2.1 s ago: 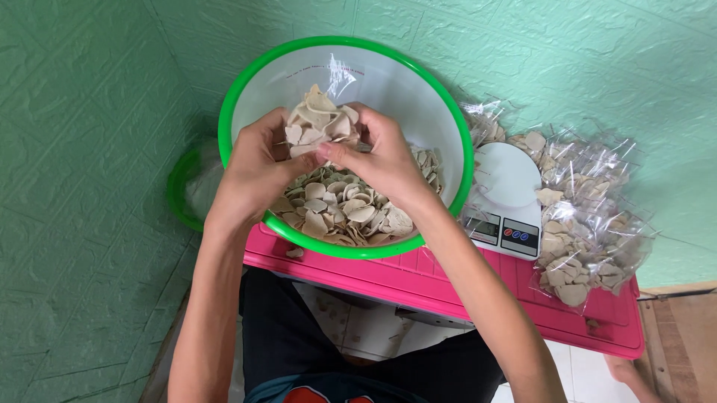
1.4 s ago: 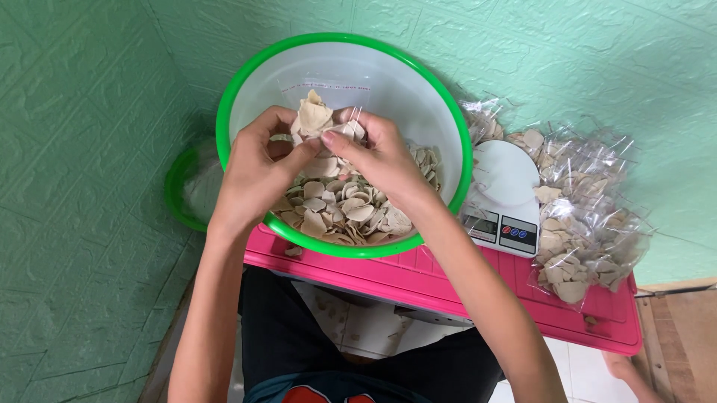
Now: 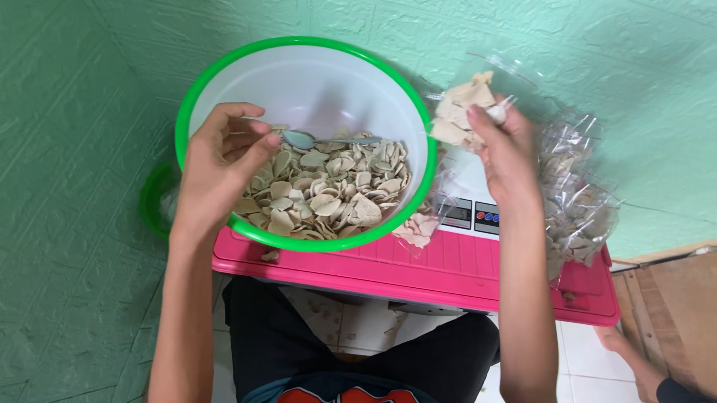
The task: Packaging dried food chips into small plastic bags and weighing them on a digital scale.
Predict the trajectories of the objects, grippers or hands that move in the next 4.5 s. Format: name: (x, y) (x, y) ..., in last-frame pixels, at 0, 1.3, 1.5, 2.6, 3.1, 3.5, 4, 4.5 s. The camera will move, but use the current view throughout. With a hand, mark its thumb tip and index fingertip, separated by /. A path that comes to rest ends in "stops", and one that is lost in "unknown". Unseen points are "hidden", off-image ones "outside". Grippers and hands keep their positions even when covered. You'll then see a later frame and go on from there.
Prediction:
small clear plastic bag of chips: (470, 110) (481, 148) (481, 148) (481, 148) (475, 144) (479, 145) (494, 142) (477, 131)
left hand: (278, 141)/(262, 113) (268, 136)/(268, 115) (268, 135)/(267, 117) (265, 135)/(269, 119) (267, 134)/(270, 119) (267, 135)/(271, 121) (271, 135)/(273, 123) (285, 143)/(286, 133)
right hand: (467, 108)/(474, 94) (529, 127)/(542, 118) (561, 130)/(568, 121) (525, 136)/(538, 126) (498, 133)/(516, 124) (504, 138)/(519, 122) (521, 134)/(528, 120) (509, 114)/(519, 96)

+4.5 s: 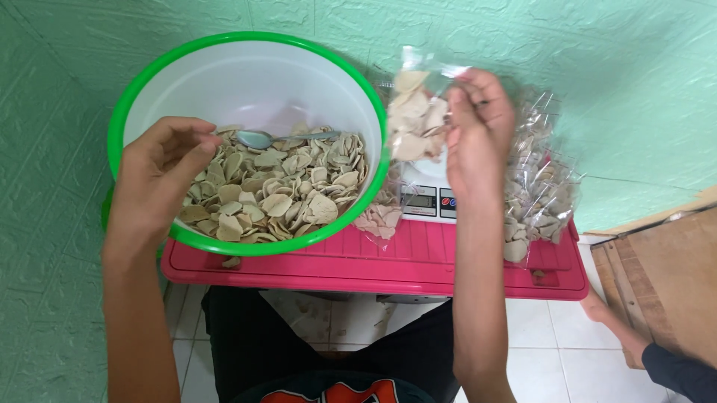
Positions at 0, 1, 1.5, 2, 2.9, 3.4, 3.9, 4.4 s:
small clear plastic bag of chips: (418, 115) (244, 180) (246, 184) (246, 187) (254, 190) (249, 196) (255, 201) (259, 202)
left hand: (213, 144)/(215, 133) (227, 169)/(223, 161) (228, 167)/(226, 167) (228, 166)/(223, 175) (239, 176)/(239, 185) (231, 169)/(236, 190) (223, 165)/(224, 197) (232, 168)/(233, 185)
right hand: (451, 96)/(457, 77) (243, 155)/(243, 133) (242, 159)/(244, 139) (247, 158)/(247, 166) (261, 160)/(256, 157) (254, 176)/(250, 170) (250, 167)/(252, 173) (239, 167)/(239, 167)

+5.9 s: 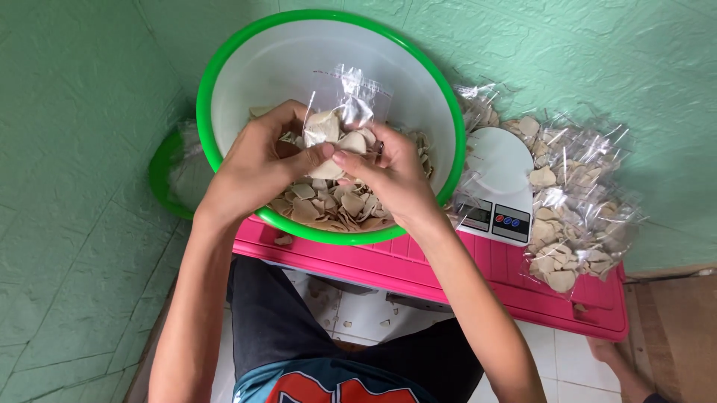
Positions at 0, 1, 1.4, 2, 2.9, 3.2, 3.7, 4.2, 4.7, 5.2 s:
small clear plastic bag of chips: (339, 132) (527, 139) (512, 145) (513, 148) (513, 148) (513, 148) (513, 148) (513, 148) (497, 146) (499, 144)
left hand: (335, 148)/(324, 135) (321, 121)/(333, 139) (324, 129)/(335, 138) (323, 129)/(332, 137) stops
right hand: (336, 157)/(338, 133) (519, 137)/(532, 129) (501, 149)/(526, 130) (556, 140)/(575, 127) (613, 172)/(602, 156) (612, 172)/(602, 155) (615, 173)/(606, 157) (580, 153)/(581, 143) (518, 141)/(539, 137) (529, 130)/(538, 120)

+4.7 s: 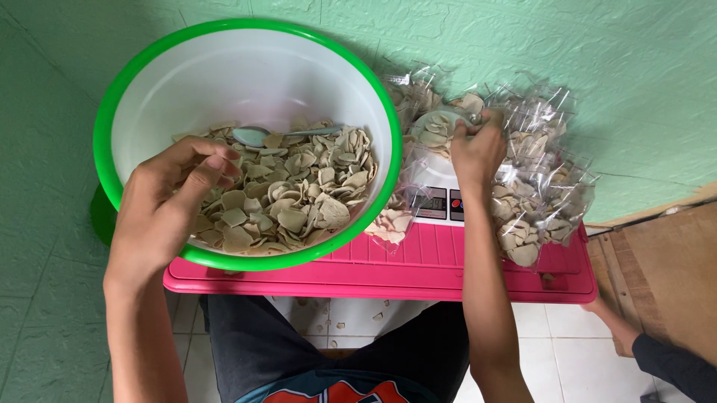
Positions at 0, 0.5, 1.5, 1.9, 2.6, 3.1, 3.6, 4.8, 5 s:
small clear plastic bag of chips: (438, 132) (439, 130) (255, 172) (249, 161) (251, 185) (255, 200) (260, 195) (275, 143) (324, 133)
left hand: (217, 157)/(235, 162) (212, 158)/(230, 166) (246, 190)/(246, 177) (235, 184)/(234, 171) (229, 179)/(231, 186) (238, 186)/(231, 193) (239, 177)/(238, 194) (220, 160)/(215, 142) (207, 155)/(222, 149)
right hand: (460, 123)/(478, 116) (468, 110)/(475, 99) (272, 125)/(265, 119) (248, 178)/(248, 141) (250, 181)/(243, 179) (248, 169)/(247, 179) (255, 144)/(249, 156) (275, 155)/(281, 140) (325, 140)/(328, 123)

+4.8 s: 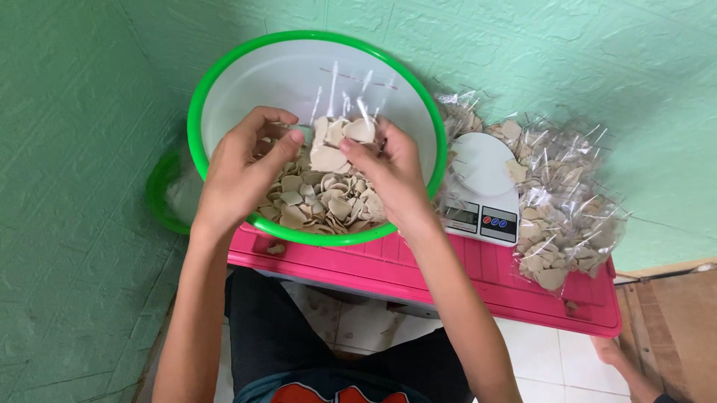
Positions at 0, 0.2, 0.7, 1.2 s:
small clear plastic bag of chips: (343, 134) (390, 129) (514, 135) (487, 160)
left hand: (304, 139)/(297, 125) (295, 133)/(303, 132) (303, 128)/(314, 134) (306, 129)/(313, 136)
right hand: (343, 144)/(347, 133) (389, 135)/(393, 122) (510, 136)/(522, 128) (501, 149)/(518, 135)

